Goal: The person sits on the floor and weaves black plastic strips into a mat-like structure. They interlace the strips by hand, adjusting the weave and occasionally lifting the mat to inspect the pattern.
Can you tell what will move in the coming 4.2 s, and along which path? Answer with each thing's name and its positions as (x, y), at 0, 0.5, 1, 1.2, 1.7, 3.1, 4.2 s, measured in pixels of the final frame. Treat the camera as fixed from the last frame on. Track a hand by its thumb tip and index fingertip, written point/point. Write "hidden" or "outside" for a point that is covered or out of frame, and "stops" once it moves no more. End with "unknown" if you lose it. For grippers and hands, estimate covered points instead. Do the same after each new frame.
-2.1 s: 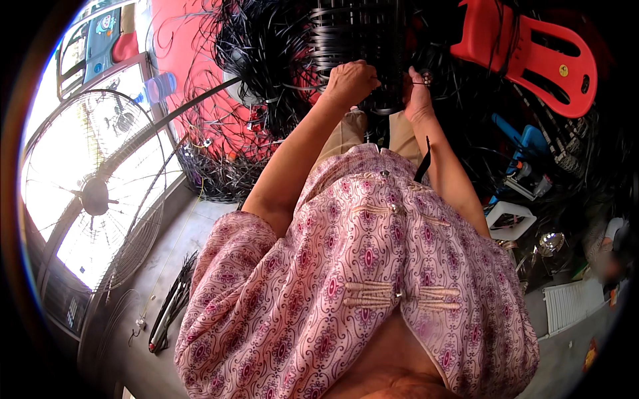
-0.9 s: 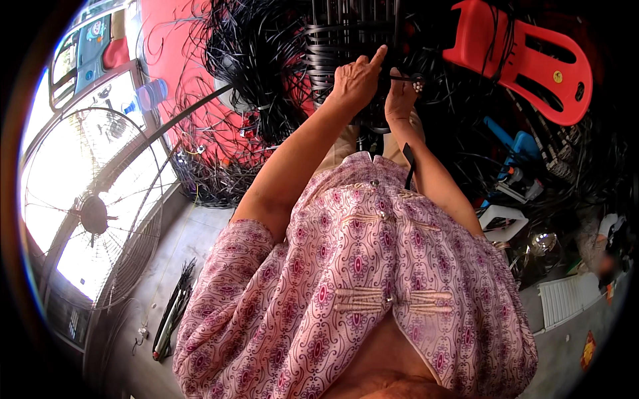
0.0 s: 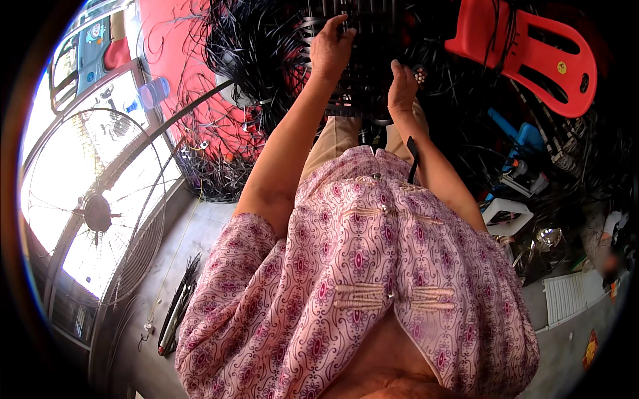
black slatted frame wrapped in plastic strips: (357, 55) (358, 59) (359, 61) (357, 62) (356, 64) (361, 60) (354, 39)
left hand: (356, 33)/(349, 19) (361, 24)/(353, 18) (372, 42)/(367, 36) (372, 44)/(365, 38) (368, 40)/(362, 36) (378, 50)/(374, 42) (393, 25)/(391, 36)

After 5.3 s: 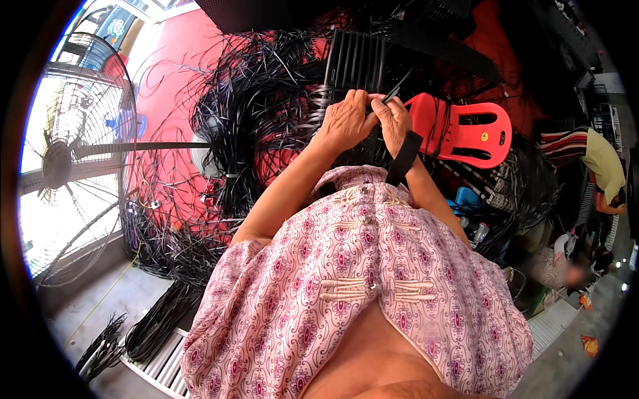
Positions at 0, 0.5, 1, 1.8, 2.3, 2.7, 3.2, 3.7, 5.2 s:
black slatted frame wrapped in plastic strips: (351, 85) (351, 85) (351, 85) (351, 85) (351, 85) (351, 85) (346, 109) (276, 76) outside
long black plastic strip: (391, 93) (397, 95) (405, 165) hidden hidden hidden hidden hidden hidden
left hand: (376, 110)/(365, 102) (313, 116)/(309, 116) (255, 118)/(254, 117) (523, 87)/(527, 74) (283, 161)/(271, 163) (304, 152)/(299, 154) (310, 145)/(313, 138) (247, 137)/(261, 144) outside
right hand: (374, 102)/(371, 100) (524, 100)/(514, 100) (551, 227)/(547, 224) (511, 301)/(513, 296) (508, 242)/(506, 238) (416, 113)/(407, 118) (375, 108)/(368, 112) (298, 85)/(292, 94) outside

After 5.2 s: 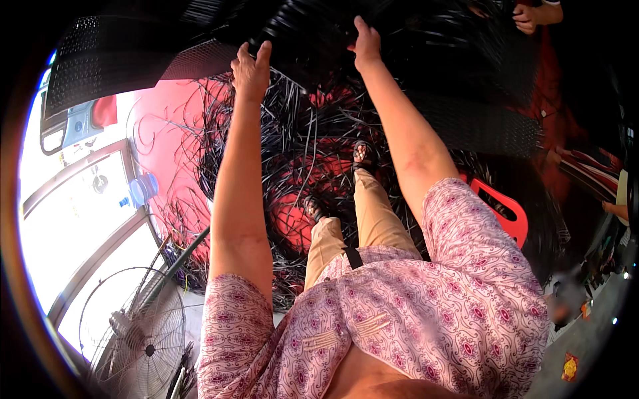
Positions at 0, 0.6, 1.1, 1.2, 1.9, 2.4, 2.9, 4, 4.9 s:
black slatted frame wrapped in plastic strips: (310, 40) (266, 39) (266, 39) (266, 39) hidden hidden hidden hidden hidden
black woven panel frame with loose strip ends: (484, 125) (484, 125) (484, 125) (484, 125) (444, 129) (367, 164) (304, 224) hidden hidden
left hand: (268, 47)/(244, 44) (284, 148)/(277, 147) (336, 157)/(334, 160) (341, 160)/(338, 162) (350, 207)/(337, 183) (300, 257)/(287, 242) (307, 295)/(302, 291) (306, 266)/(307, 260) unknown
right hand: (359, 18)/(353, 24) (435, 146)/(429, 147) (469, 135)/(455, 134) (469, 134)/(457, 132) (503, 143)/(496, 140) (415, 204)/(407, 195) (339, 228)/(338, 225) (354, 332)/(357, 331) (313, 328)/(318, 324)

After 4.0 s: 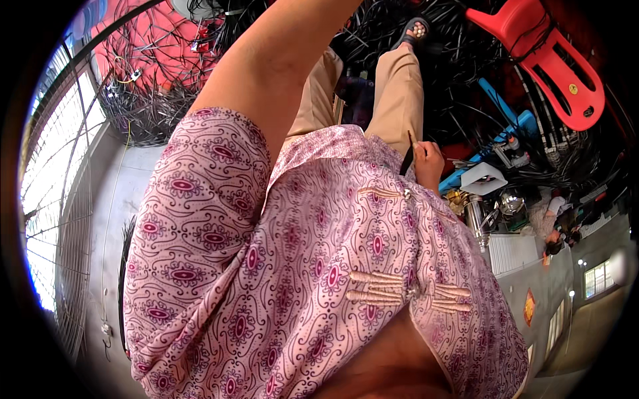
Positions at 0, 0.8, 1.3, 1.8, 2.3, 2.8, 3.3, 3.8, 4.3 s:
right hand: (418, 146)/(420, 145) (332, 134)/(338, 130) (343, 143)/(338, 145) (482, 6)/(477, 4) unknown

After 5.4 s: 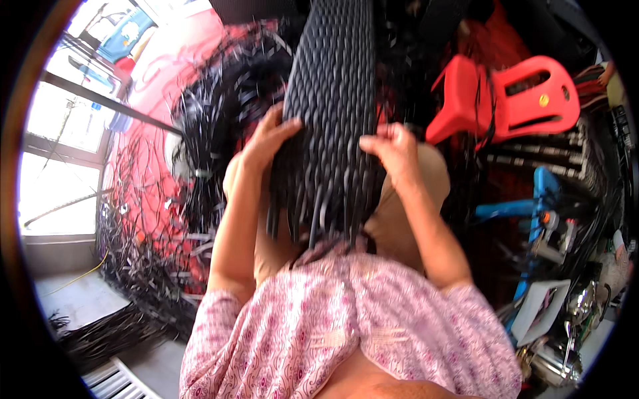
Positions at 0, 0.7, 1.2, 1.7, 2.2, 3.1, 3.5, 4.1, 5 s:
black woven panel frame with loose strip ends: (332, 110) (333, 176) (319, 186) (315, 197) (330, 234) (321, 233) (330, 108) (327, 139) (342, 154)
left hand: (299, 119)/(297, 107) (297, 151)/(283, 134) (259, 168)/(272, 160) (280, 209)/(286, 207) (293, 220)/(314, 232) (291, 203)/(310, 192) (241, 41)/(299, 51) (284, 135)/(317, 132) (330, 169)/(331, 156)
right hand: (363, 141)/(377, 132) (368, 152)/(374, 146) (380, 191)/(393, 186) (385, 188)/(394, 180) (389, 215)/(385, 217) (357, 207)/(359, 211) (386, 44)/(382, 62) (383, 201)/(372, 182) (390, 241)/(381, 233)

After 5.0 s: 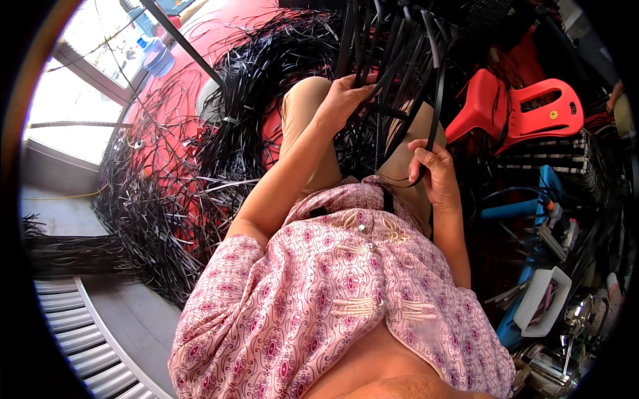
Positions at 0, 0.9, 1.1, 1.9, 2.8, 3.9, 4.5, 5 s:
black woven panel frame with loose strip ends: (399, 45) (391, 62) (392, 77) (388, 51) (413, 17) (405, 24) (396, 28) (395, 32)
left hand: (377, 86)/(378, 81) (366, 92)/(369, 88) (368, 101)/(370, 94) (370, 121)/(370, 116) (409, 59)/(413, 66) (425, 16)/(422, 14) (447, 90)/(444, 103) (432, 39)/(430, 51)
right hand: (420, 150)/(411, 147) (402, 105)/(401, 103) (413, 116)/(409, 113) (382, 117)/(383, 117) (408, 125)/(407, 112) (455, 29)/(441, 40) (438, 36)/(435, 41) (428, 52)/(423, 65)

